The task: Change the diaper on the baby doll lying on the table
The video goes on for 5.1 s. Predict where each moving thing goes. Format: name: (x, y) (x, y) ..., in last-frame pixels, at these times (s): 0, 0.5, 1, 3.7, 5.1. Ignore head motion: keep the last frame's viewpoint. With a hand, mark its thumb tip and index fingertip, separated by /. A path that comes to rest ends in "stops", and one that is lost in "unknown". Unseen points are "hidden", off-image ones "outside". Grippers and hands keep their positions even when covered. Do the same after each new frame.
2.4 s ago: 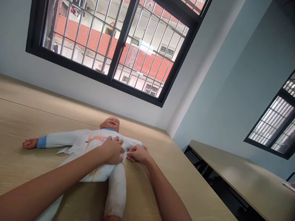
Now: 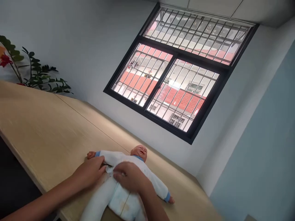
white patterned diaper: (125, 194) (127, 196) (131, 190) (136, 194) (134, 191)
right hand: (117, 175)/(115, 176) (115, 176)/(115, 182) (128, 167)/(127, 172) (155, 197)/(150, 203) (149, 187)/(149, 204)

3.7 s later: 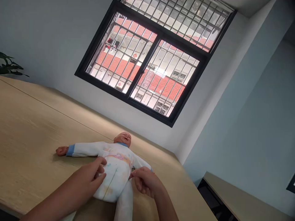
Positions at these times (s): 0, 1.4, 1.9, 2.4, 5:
right hand: (133, 174)/(129, 180) (129, 167)/(128, 181) (126, 171)/(126, 179) (126, 175)/(127, 179) (124, 183)/(122, 181)

